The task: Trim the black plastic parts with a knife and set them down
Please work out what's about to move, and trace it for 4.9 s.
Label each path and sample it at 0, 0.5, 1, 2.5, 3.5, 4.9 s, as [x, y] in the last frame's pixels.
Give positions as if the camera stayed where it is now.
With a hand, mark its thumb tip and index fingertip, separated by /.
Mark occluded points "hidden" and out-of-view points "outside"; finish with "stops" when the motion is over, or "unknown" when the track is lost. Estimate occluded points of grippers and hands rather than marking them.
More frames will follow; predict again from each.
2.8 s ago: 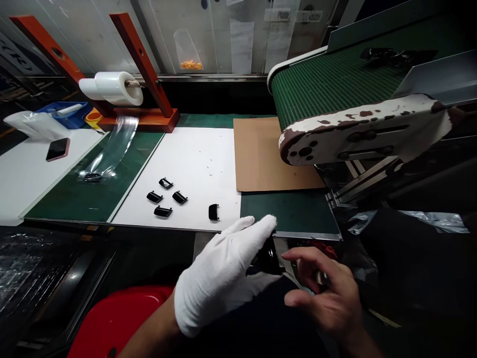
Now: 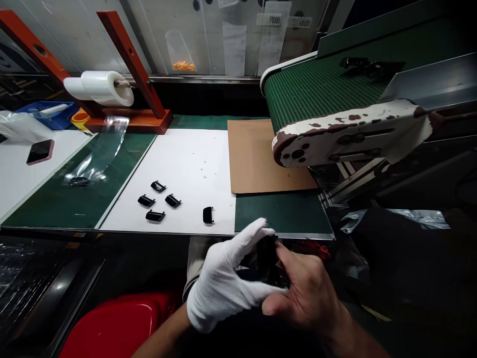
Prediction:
glossy black plastic part: [267, 259] [263, 257] [268, 266] [258, 244] [265, 251] [265, 255]
small trimming knife: [292, 279] [280, 277] [305, 265] [305, 268] [302, 246] [294, 245]
left hand: [285, 294]/[264, 219] [280, 285]/[263, 223] [283, 302]/[258, 223] [267, 261]/[254, 215] [274, 273]/[262, 216] [271, 274]/[263, 220]
right hand: [268, 320]/[265, 262] [268, 298]/[274, 281] [358, 311]/[288, 272] [274, 256]/[271, 255] [272, 239]/[269, 238] [272, 240]/[271, 246]

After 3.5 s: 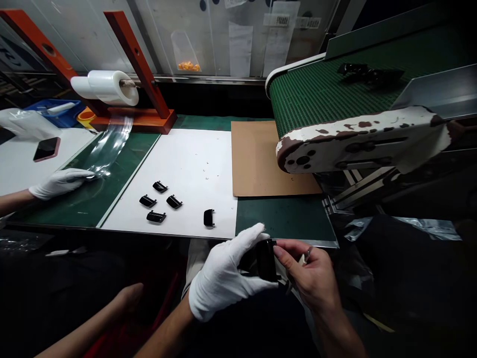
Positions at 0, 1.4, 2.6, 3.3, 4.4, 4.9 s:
glossy black plastic part: [266, 261] [266, 264] [256, 258] [257, 260] [245, 186] [245, 186]
small trimming knife: [305, 258] [297, 256] [286, 254] [276, 253] [286, 252] [274, 248]
left hand: [275, 285]/[264, 225] [272, 286]/[266, 229] [268, 287]/[252, 227] [271, 297]/[252, 228] [212, 192]/[213, 184] unknown
right hand: [274, 248]/[271, 246] [274, 250]/[273, 255] [291, 265]/[279, 242] [279, 263]/[271, 246] [286, 259]/[279, 256] [276, 256]/[270, 254]

